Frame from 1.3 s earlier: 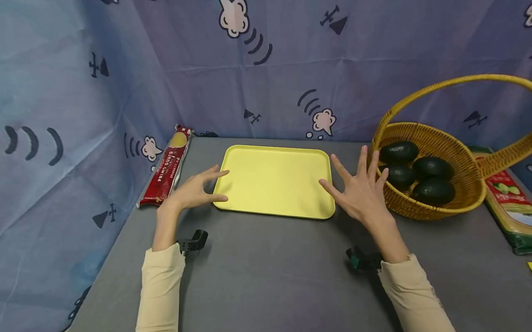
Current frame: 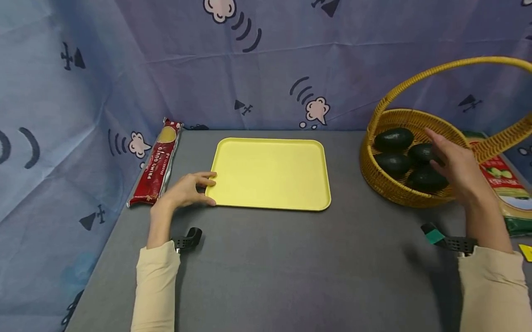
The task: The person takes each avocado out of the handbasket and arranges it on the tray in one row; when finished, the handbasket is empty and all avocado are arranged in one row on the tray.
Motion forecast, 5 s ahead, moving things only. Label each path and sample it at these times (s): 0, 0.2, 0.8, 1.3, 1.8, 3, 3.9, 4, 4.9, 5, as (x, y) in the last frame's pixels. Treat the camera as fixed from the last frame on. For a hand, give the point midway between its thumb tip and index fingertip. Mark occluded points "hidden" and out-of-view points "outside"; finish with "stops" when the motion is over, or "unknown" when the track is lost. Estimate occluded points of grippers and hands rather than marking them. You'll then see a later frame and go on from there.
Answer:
dark green avocado: (427, 179) (427, 179) (427, 179) (427, 179) (427, 179) (421, 183) (416, 179) stops
right hand: (437, 133) (445, 134) (444, 128) (457, 144) (439, 156) (429, 176) (426, 171) (427, 169) (423, 173) (423, 173)

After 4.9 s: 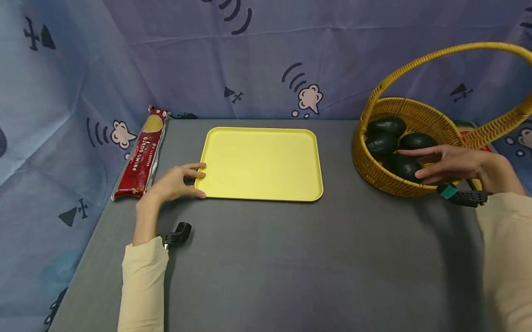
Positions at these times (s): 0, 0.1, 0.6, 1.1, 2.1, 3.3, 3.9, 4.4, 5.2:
dark green avocado: (405, 168) (405, 168) (401, 167) (397, 167) (406, 160) (374, 145) (282, 143) (251, 141) (219, 137)
right hand: (415, 163) (415, 163) (408, 163) (404, 164) (416, 153) (390, 143) (296, 138) (265, 136) (232, 131)

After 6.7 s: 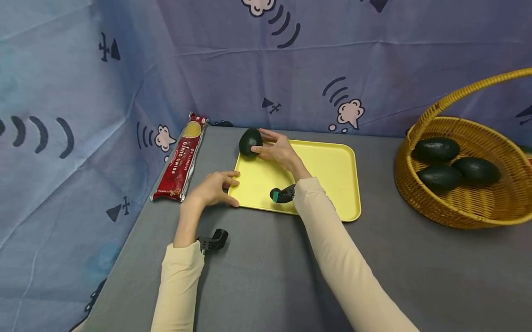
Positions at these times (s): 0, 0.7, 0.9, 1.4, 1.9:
right hand: (265, 139) (264, 140) (264, 140) (267, 139) (300, 141)

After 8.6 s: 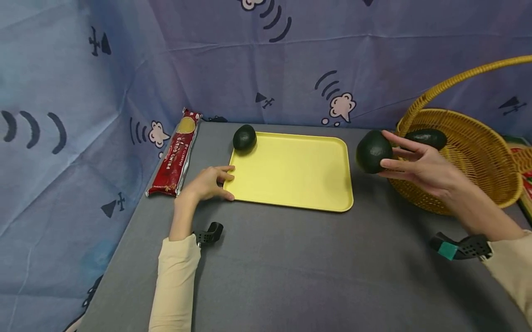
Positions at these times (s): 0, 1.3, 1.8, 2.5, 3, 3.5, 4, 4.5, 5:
dark green avocado: (374, 152) (313, 144) (289, 141) (267, 139) stops
right hand: (392, 148) (326, 138) (303, 136) (281, 132) (284, 134) (316, 133) (425, 141) (450, 151) (441, 159)

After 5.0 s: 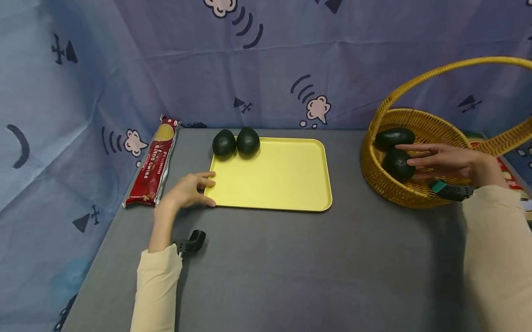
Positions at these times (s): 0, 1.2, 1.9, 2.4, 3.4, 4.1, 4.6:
dark green avocado: (399, 164) (408, 150) (343, 149) (307, 147) (288, 146) (283, 143) (270, 141)
right hand: (410, 156) (422, 141) (356, 141) (319, 140) (300, 140) (299, 137) (286, 134)

